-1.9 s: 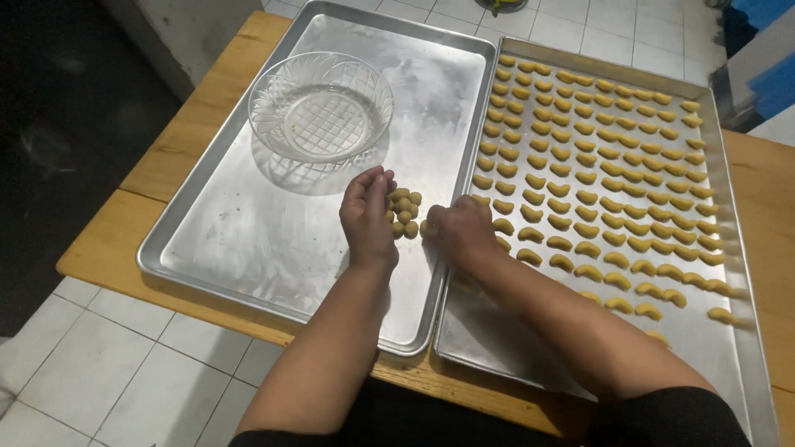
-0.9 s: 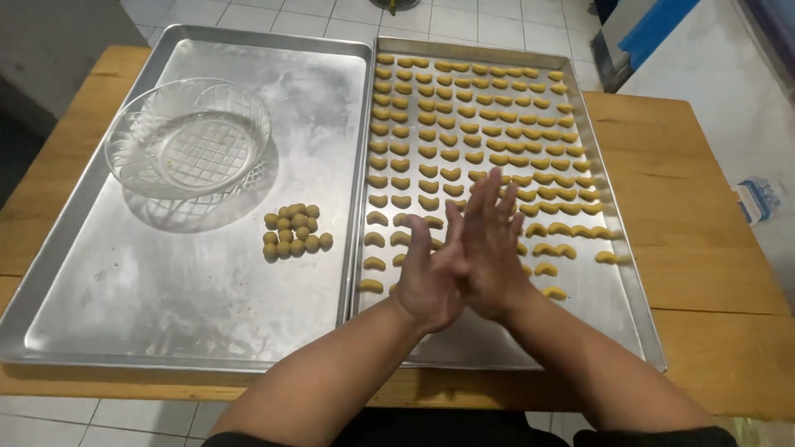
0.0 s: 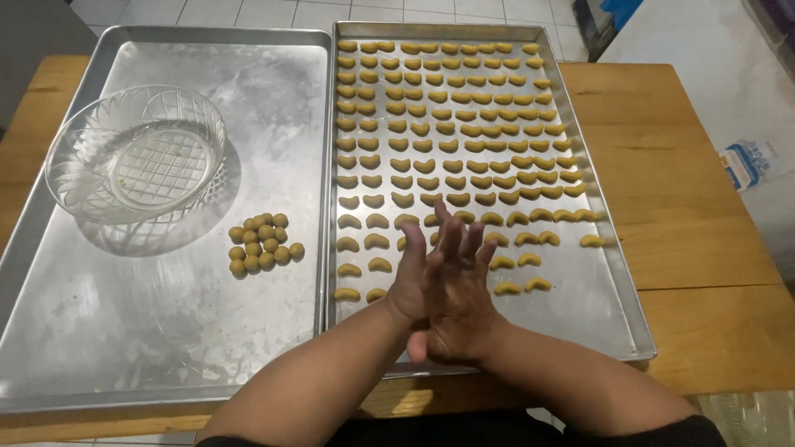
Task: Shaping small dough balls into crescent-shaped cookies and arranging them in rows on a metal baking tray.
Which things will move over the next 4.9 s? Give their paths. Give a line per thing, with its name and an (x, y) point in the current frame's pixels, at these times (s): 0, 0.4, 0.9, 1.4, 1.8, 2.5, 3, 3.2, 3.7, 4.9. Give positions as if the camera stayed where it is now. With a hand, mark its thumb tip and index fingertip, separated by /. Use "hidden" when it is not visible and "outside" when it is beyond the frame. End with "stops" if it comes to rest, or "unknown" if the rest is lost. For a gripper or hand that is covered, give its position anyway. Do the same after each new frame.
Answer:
yellow dough piece: hidden hidden hidden (442, 272) (488, 290) (593, 239) (569, 240) stops
left hand: (396, 225)/(469, 207) (397, 224)/(467, 196) (391, 222)/(465, 194) (380, 218)/(456, 199) (465, 223)/(472, 206) (493, 237)/(485, 215) (483, 228)/(481, 210) (480, 223)/(478, 204) (407, 211)/(411, 196) (208, 212)/(218, 196)
right hand: (413, 350)/(439, 224) (420, 342)/(444, 232) (436, 269)/(482, 185) (474, 271)/(474, 205) (478, 296)/(475, 280) (576, 243)/(580, 233) (565, 245)/(567, 234) (584, 247)/(587, 228) (591, 247)/(595, 232) (295, 230)/(295, 216)

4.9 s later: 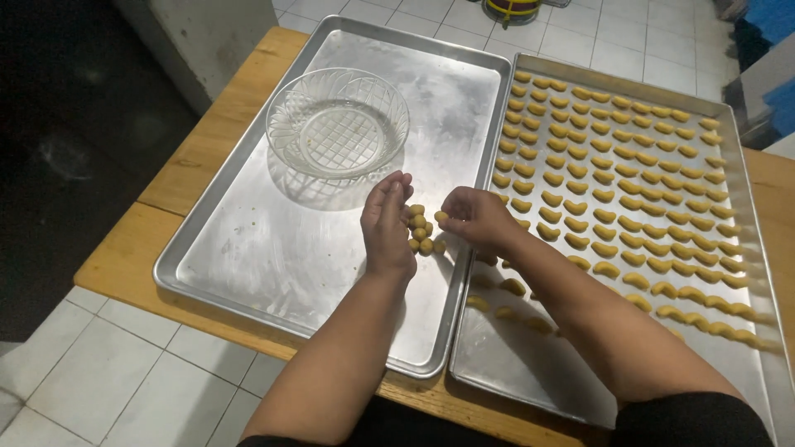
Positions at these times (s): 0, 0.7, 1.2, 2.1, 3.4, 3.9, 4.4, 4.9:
yellow dough piece: (441, 217) hidden hidden hidden hidden (714, 347) (677, 333) (677, 333)
left hand: (397, 186)/(401, 175) (520, 238)/(618, 242) (610, 290)/(696, 266) (590, 271)/(652, 268) (735, 335)/(692, 302) (674, 299)/(644, 264) (646, 280)/(609, 243) (408, 203)/(411, 191)
right hand: (441, 225)/(443, 212) (533, 331)/(574, 229) (572, 374)/(650, 290) (582, 303)/(690, 257) (685, 381)/(682, 371) (706, 354)/(712, 343) (691, 352)/(711, 328) (536, 276)/(540, 252)

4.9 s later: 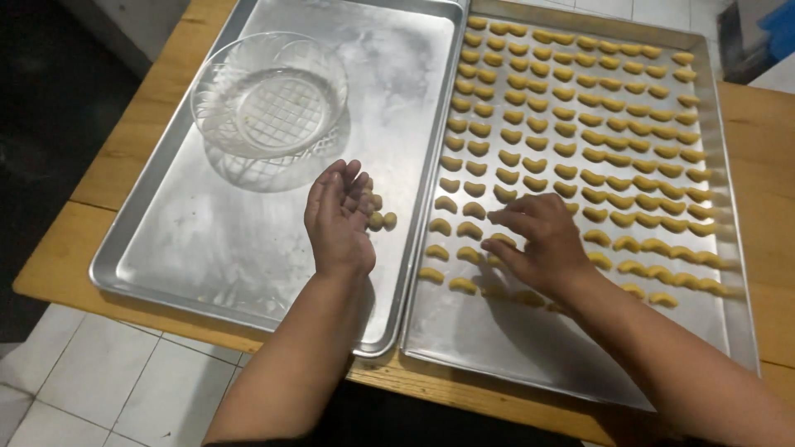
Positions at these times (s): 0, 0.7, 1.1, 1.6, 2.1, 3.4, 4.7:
yellow dough piece: (390, 220) (395, 231) hidden hidden hidden hidden (698, 302)
left hand: (337, 178)/(342, 164) (369, 185)/(393, 173) (440, 203)/(507, 205) (515, 229)/(595, 223) (512, 231)/(602, 227) (500, 232)/(598, 231) (631, 264)/(618, 238)
right hand: (485, 243)/(488, 218) (391, 244)/(394, 216) (456, 328)/(452, 214) (522, 351)/(578, 250) (537, 320)/(609, 223) (535, 309)/(589, 214) (708, 309)/(718, 296)

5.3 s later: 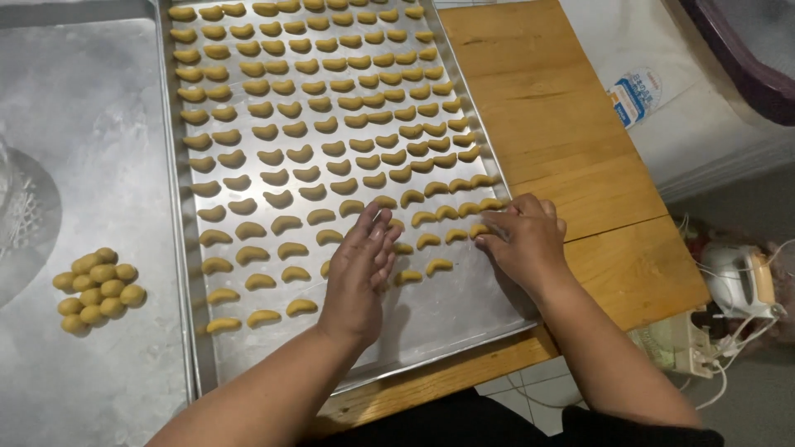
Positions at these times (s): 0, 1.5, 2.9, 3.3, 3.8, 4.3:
yellow dough piece: (479, 230) (463, 232) stops
left hand: (377, 233)/(372, 205) (3, 324)/(26, 297) (204, 239)/(292, 214) (200, 223)/(322, 199) (208, 237)/(316, 186) (217, 229)/(324, 200)
right hand: (483, 240)/(485, 219) (151, 292)/(152, 270) (265, 415)/(227, 284) (269, 346)/(250, 244) (278, 286)/(296, 176) (279, 328)/(280, 218)

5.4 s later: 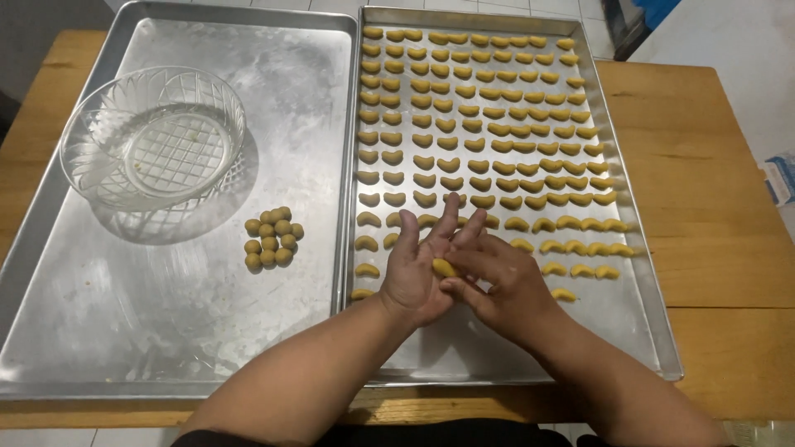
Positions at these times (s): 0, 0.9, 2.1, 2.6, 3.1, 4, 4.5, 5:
yellow dough piece: (443, 268) (513, 279) (600, 270) (589, 268) (614, 271) (621, 272) stops
left hand: (395, 211)/(456, 195) (454, 241)/(479, 226) (574, 288)/(575, 266) (571, 265)/(565, 262) (584, 278)/(580, 265) (464, 259)/(459, 238) (277, 213)/(268, 197) (240, 209)/(226, 193)
right hand: (441, 282)/(442, 259) (514, 282)/(518, 266) (613, 279)/(614, 268) (597, 279)/(598, 268) (624, 283)/(625, 272) (555, 271)/(552, 254) (372, 268)/(361, 244) (315, 232)/(297, 229)

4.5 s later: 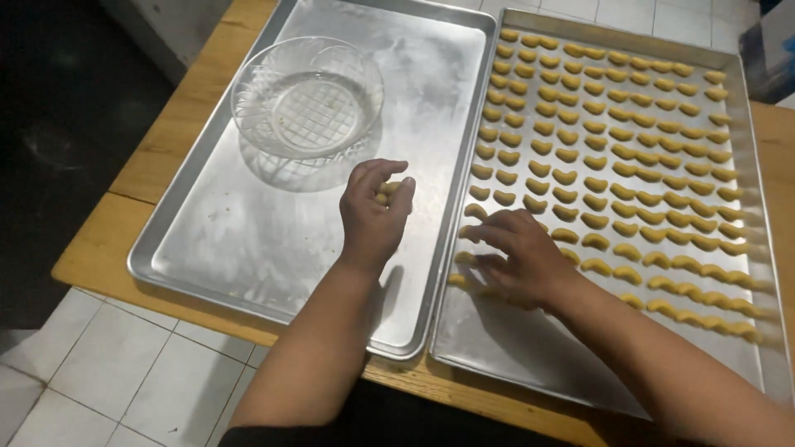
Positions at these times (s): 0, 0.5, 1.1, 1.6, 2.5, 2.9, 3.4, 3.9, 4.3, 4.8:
yellow dough piece: hidden hidden (417, 234) (382, 219) hidden hidden hidden hidden hidden (582, 296)
yellow dough piece: hidden hidden hidden (439, 219) (438, 236) stops
left hand: (412, 186)/(407, 170) (384, 175)/(374, 159) (414, 181)/(449, 185) (342, 170)/(393, 157) (543, 197)/(645, 223) (548, 223)/(644, 241) (549, 218)/(652, 252) (543, 227)/(628, 237) (542, 218)/(624, 232) (536, 226)/(587, 225)
right hand: (473, 259)/(468, 234) (420, 214)/(406, 208) (411, 242)/(414, 224) (443, 224)/(439, 205) (509, 364)/(558, 243) (520, 343)/(569, 259) (571, 294)/(636, 212) (544, 308)/(609, 226) (533, 320)/(588, 233) (574, 318)/(591, 286)

